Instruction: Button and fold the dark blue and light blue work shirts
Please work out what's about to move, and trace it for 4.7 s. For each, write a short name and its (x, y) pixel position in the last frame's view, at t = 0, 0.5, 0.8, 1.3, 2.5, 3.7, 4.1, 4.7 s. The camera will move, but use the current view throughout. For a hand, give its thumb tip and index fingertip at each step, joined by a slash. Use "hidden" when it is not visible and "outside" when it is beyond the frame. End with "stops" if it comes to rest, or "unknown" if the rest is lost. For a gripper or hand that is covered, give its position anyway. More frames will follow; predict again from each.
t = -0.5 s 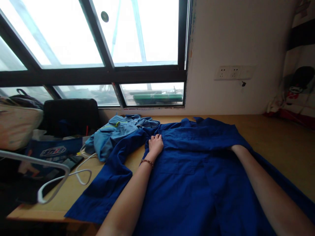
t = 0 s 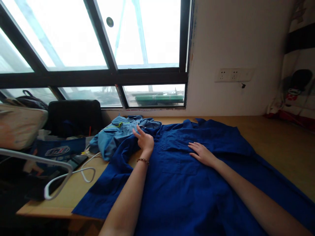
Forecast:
left hand: (147, 135)/(141, 128) (175, 149)/(177, 150) (176, 145)/(179, 146) (182, 146)/(183, 137) (169, 146)/(174, 142) (189, 158)/(192, 152) unknown
right hand: (191, 154)/(187, 146) (192, 153)/(188, 145) (194, 148)/(192, 137) (189, 132)/(188, 134) unknown

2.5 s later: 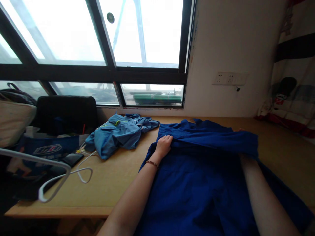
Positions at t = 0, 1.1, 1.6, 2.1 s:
left hand: (168, 145)/(173, 141) (188, 156)/(191, 150) unknown

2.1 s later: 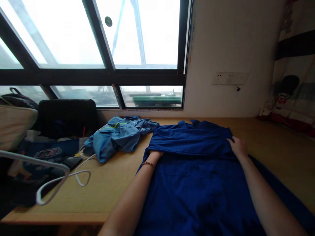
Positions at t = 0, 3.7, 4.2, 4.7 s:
dark blue work shirt: (197, 173) (204, 183) (200, 180) (201, 188)

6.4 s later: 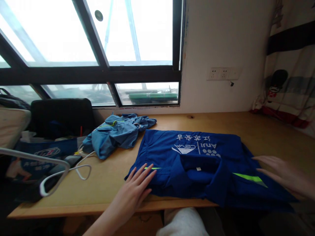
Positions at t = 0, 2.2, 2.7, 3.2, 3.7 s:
dark blue work shirt: (198, 165) (246, 146) (246, 144) stops
left hand: (147, 188)/(154, 172) (155, 150)/(157, 152) (157, 150)/(157, 151) (152, 146)/(154, 145) (126, 144)/(127, 141)
right hand: (259, 174)/(253, 164) (242, 146)/(245, 141) (242, 142)/(246, 139) (258, 138)/(257, 135) (202, 137)/(198, 135)

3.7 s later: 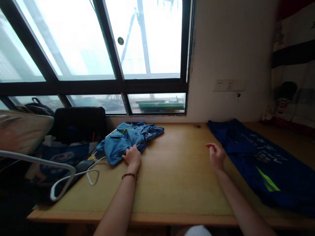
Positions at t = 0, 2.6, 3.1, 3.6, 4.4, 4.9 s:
light blue work shirt: (125, 140) (185, 196) (185, 191) (179, 185) (173, 183) (177, 182)
left hand: (136, 150)/(137, 148) (139, 190)/(140, 194) (171, 153)/(165, 150) (170, 145)/(168, 144) (167, 145)/(167, 146) (173, 145)/(172, 145)

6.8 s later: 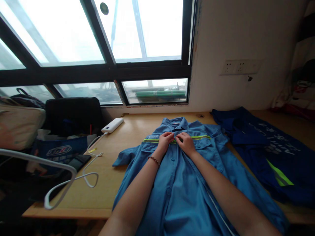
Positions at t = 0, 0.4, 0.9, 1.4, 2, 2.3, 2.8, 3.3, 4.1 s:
left hand: (174, 134)/(173, 134) (175, 135)/(175, 135) (176, 141)/(176, 140) (175, 136)/(174, 137) (175, 135)/(174, 136) (177, 136)/(174, 138) (174, 137)/(171, 135) (176, 136)/(172, 134) (177, 137)/(174, 133)
right hand: (178, 137)/(176, 138) (179, 139)/(177, 136) (183, 133)/(180, 133) (178, 136)/(174, 136) (177, 137)/(176, 136) (177, 138)/(177, 138) (177, 138)/(176, 137) (177, 136)/(178, 138) (177, 139)/(180, 138)

